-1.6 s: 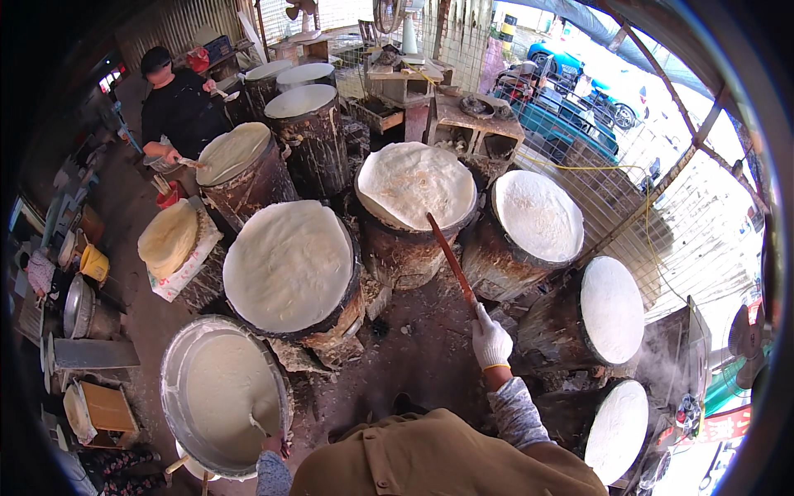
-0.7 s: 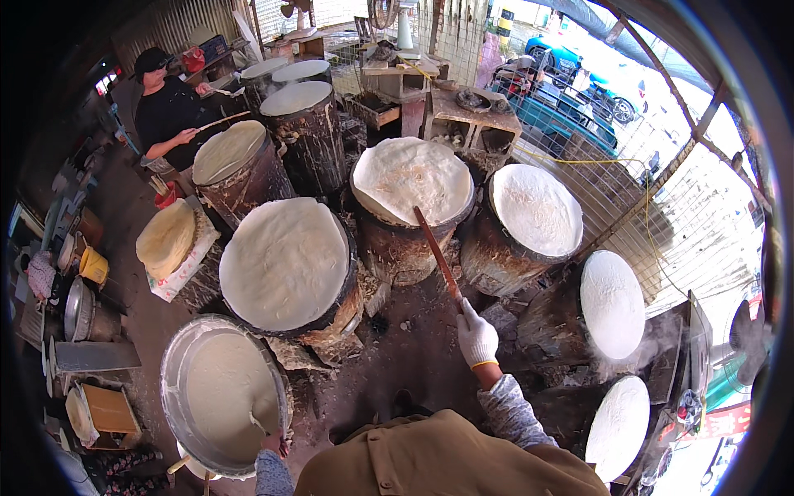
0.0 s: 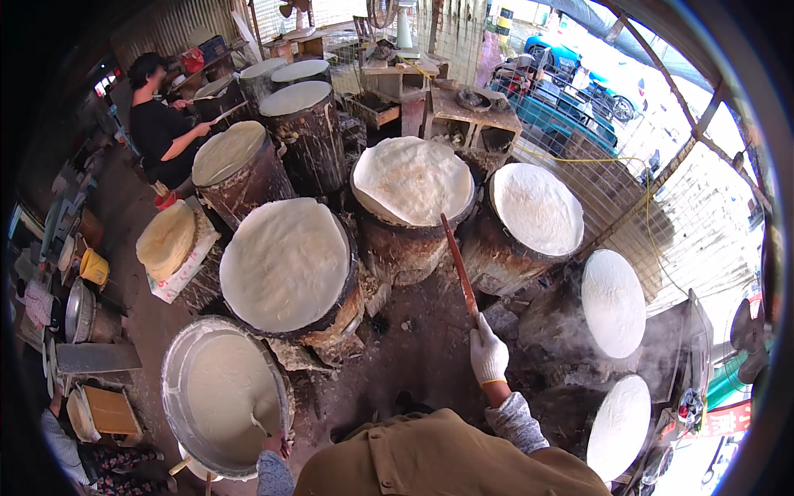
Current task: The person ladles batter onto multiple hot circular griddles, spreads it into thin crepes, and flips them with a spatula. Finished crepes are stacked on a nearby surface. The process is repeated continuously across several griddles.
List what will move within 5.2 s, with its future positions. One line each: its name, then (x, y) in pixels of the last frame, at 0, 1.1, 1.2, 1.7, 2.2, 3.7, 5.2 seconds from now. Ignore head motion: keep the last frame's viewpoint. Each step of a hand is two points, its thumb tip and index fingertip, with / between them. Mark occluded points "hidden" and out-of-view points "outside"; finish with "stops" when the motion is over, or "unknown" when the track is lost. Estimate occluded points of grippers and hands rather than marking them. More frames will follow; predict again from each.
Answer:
long wooden spatula: (462, 273) (448, 273) (452, 277) (442, 271) (444, 270) (369, 256) (450, 217)
right hand: (474, 331)/(480, 313) (469, 329)/(473, 312) (476, 333)/(480, 315) (465, 329)/(469, 310) (458, 327)/(464, 311) (410, 309)/(398, 295) (467, 262)/(467, 244)

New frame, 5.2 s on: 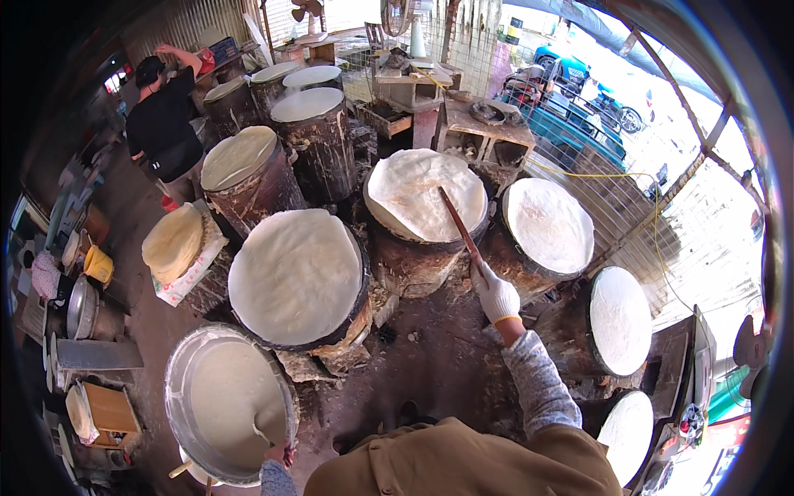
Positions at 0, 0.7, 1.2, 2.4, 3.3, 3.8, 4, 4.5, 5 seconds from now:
long wooden spatula: (464, 233) (461, 230) (515, 261) (546, 305) (462, 393) (482, 427) (489, 456) outside outside
metal ladle with red-brown handle: (268, 441) (268, 441) hidden (265, 436) (192, 409) (170, 408) (177, 417) (269, 443) (321, 482)
left hand: (286, 440)/(286, 444) (285, 439)/(287, 445) (275, 435)/(277, 445) (279, 433)/(286, 443) (215, 413)/(223, 421) (211, 415)/(214, 417) (206, 419)/(223, 423) (230, 421)/(252, 431) (293, 467)/(308, 475)
right hand: (480, 279)/(480, 260) (492, 272)/(480, 265) (528, 305)/(520, 306) (541, 355)/(549, 345) (435, 433)/(426, 439) (440, 456)/(434, 460) (440, 485)/(433, 490) outside outside

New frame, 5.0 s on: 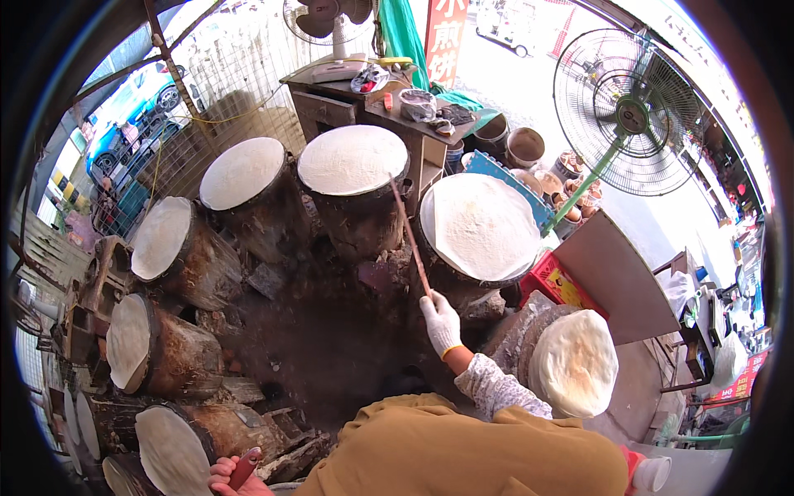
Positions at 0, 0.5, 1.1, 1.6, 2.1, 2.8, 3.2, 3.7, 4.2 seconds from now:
long wooden spatula: (412, 244) (467, 239) (478, 234) (462, 221) (413, 166) (686, 269) (643, 379) (650, 348) (621, 406)
metal ladle with red-brown handle: (241, 474) (238, 413) (275, 380) (292, 379) (292, 445) (303, 440) (337, 436) (339, 452) (346, 452)
thin round crepe: (481, 226) (481, 226) (481, 226) (481, 226) (480, 229) (586, 265) (566, 369) (573, 374) (567, 378)
left hand: (213, 488)/(224, 480) (262, 391)/(277, 392) (311, 357)/(319, 363) (331, 356)/(336, 364) (316, 413)/(325, 417) (331, 422)/(342, 421) (381, 423)/(378, 421) (378, 434)/(376, 436) (389, 437)/(385, 437)
right hand: (425, 302)/(429, 294) (479, 289)/(481, 273) (490, 280)/(491, 268) (476, 285)/(477, 289) (435, 209)/(437, 211) (649, 298)/(647, 300) (612, 388)/(611, 389) (625, 375)/(624, 375) (611, 409)/(609, 415)

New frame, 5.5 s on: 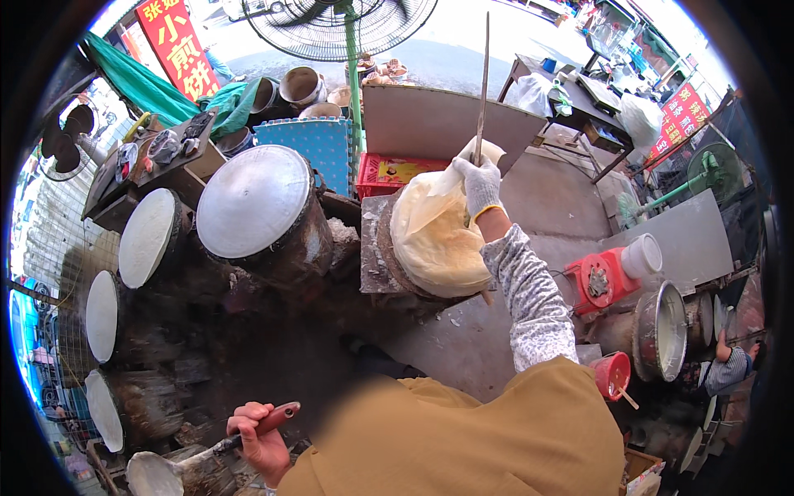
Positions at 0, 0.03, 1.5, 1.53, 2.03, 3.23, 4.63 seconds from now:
long wooden spatula: (481, 112) (487, 105) (500, 223) (497, 218) (221, 364) (124, 465) outside
metal ladle with red-brown handle: (213, 451) (212, 452) (223, 472) (223, 476) outside hidden (368, 493)
thin round crepe: (447, 217) (447, 217) (449, 233) stops
thin round crepe: (104, 410) (104, 410) (104, 410) (104, 410) (104, 410) (106, 417) outside
left hand: (243, 429)/(254, 430) (243, 430)/(254, 431) (244, 441)/(255, 438) (243, 444)/(254, 441) outside unknown
right hand: (459, 163)/(462, 161) (461, 158)/(463, 156) (498, 264)/(502, 267) (498, 262)/(502, 265) (283, 380)/(281, 377) (127, 446)/(120, 437) outside

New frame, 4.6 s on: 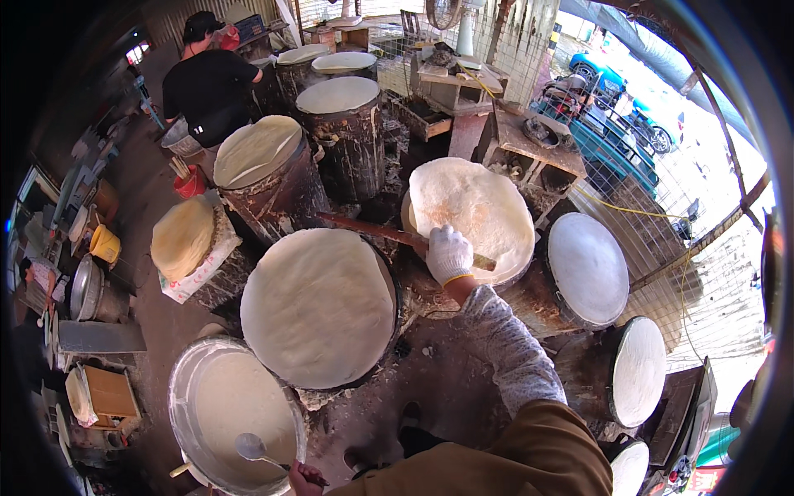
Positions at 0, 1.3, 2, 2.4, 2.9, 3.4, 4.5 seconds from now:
long wooden spatula: (399, 237) (257, 343) outside outside outside outside outside
metal ladle with red-brown handle: (280, 466) (230, 448) (238, 410) (266, 402) (262, 410) (258, 417) (241, 445)
thin round crepe: (471, 217) (289, 310) outside outside outside outside hidden
thin round crepe: (469, 226) (321, 297) outside outside outside outside hidden
thin round crepe: (318, 306) (313, 310) outside outside outside outside hidden
left hand: (292, 457)/(296, 470) (244, 446)/(245, 458) (255, 410)/(250, 422) (297, 409)/(286, 418) (316, 426)/(306, 435) (285, 421)/(276, 432) (240, 453)/(242, 462)
right hand: (430, 243)/(439, 240) (287, 351)/(295, 345) outside outside outside outside outside

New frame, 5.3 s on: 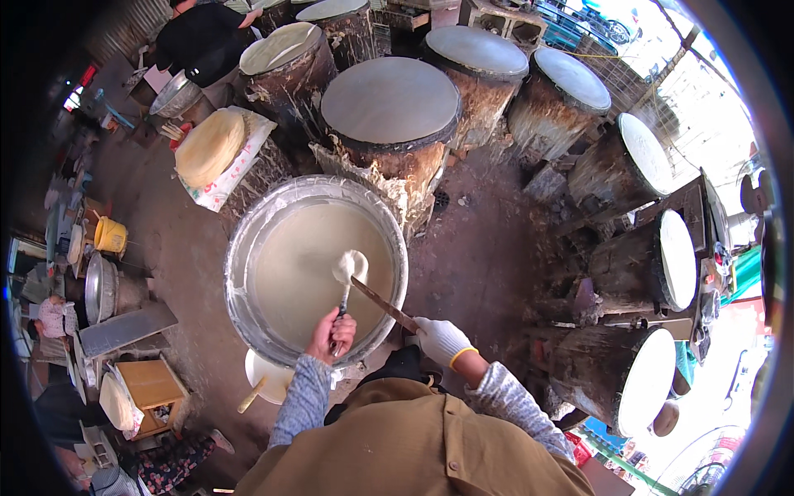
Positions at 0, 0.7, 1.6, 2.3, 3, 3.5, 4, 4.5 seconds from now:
long wooden spatula: (388, 309) (359, 241) (394, 269) (420, 245) (653, 380) (623, 439) (624, 425) (624, 426)
metal ladle with red-brown handle: (344, 301) (248, 270) (315, 311) (328, 291) (698, 341) (642, 407) (680, 369) (679, 336)
left hand: (337, 306)/(337, 319) (241, 291)/(256, 314) (299, 322)/(309, 338) (313, 301)/(324, 322) (692, 332)/(684, 357) (636, 404)/(626, 406) (668, 367)/(670, 357) (672, 332)/(665, 340)
right hand: (419, 330)/(417, 326) (423, 283)/(408, 270) (450, 304)/(441, 288) (471, 292)/(465, 268) (612, 424)/(615, 410) (592, 447)/(594, 444) (593, 427)/(603, 434) (596, 427)/(598, 431)

